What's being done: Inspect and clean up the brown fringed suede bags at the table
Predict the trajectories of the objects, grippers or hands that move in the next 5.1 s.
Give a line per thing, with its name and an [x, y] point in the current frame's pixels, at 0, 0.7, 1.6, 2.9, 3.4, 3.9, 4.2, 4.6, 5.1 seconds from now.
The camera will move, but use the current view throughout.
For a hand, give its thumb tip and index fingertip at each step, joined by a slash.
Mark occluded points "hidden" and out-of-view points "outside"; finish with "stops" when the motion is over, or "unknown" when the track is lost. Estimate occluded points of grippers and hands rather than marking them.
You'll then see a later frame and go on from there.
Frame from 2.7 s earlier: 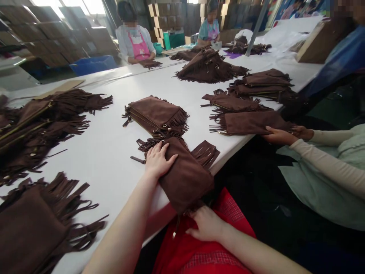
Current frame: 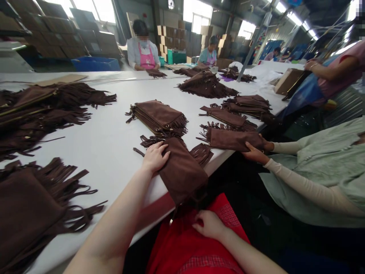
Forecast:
right hand: [196, 226]/[196, 223] [190, 204]/[188, 207] unknown

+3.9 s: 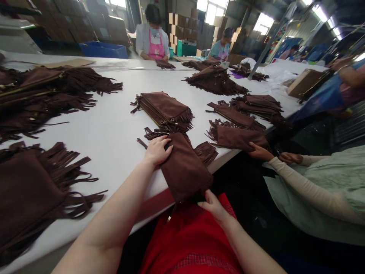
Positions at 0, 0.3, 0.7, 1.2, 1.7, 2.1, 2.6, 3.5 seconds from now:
right hand: [198, 202]/[195, 187] [186, 198]/[186, 191] [189, 208]/[187, 210] [202, 212]/[198, 210] [194, 200]/[190, 187] [186, 204]/[183, 195] [200, 215]/[196, 213] [191, 194]/[191, 178]

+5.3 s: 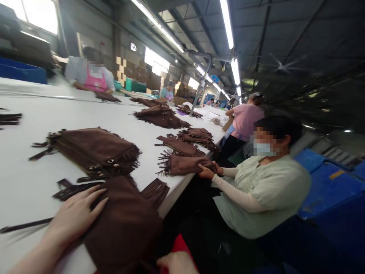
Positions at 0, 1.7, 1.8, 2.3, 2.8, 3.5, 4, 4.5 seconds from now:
right hand: outside/[153, 273] [157, 268]/[154, 256] [160, 250]/[158, 231] [138, 267]/[138, 262] outside/[145, 262] outside outside/[156, 269] [139, 264]/[139, 241]

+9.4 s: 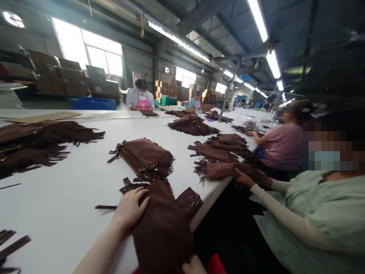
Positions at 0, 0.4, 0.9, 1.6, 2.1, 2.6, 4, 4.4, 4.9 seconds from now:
brown fringed suede bag: [161, 228] [162, 229] [162, 230] [166, 231] [156, 232] [159, 218] [154, 216] stops
left hand: [148, 197]/[149, 192] [148, 196]/[149, 192] [149, 198]/[150, 192] [150, 198]/[150, 193] [139, 223]/[123, 211] [145, 207]/[148, 202] [143, 204]/[145, 199] stops

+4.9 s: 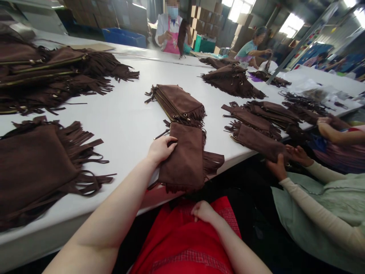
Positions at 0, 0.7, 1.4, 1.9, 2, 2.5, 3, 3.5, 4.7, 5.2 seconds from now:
left hand: [176, 143]/[177, 140] [176, 144]/[177, 140] [176, 144]/[177, 140] [176, 143]/[177, 140] [176, 143]/[177, 140] [177, 145]/[178, 142] [169, 141]/[170, 138] stops
right hand: [195, 209]/[192, 209] [198, 194]/[194, 194] [206, 198]/[204, 186] [196, 190]/[197, 196] [195, 192]/[195, 197] [200, 201]/[200, 205] [205, 205]/[203, 202] [196, 183]/[195, 185] [200, 207]/[195, 206] [202, 185]/[199, 183]

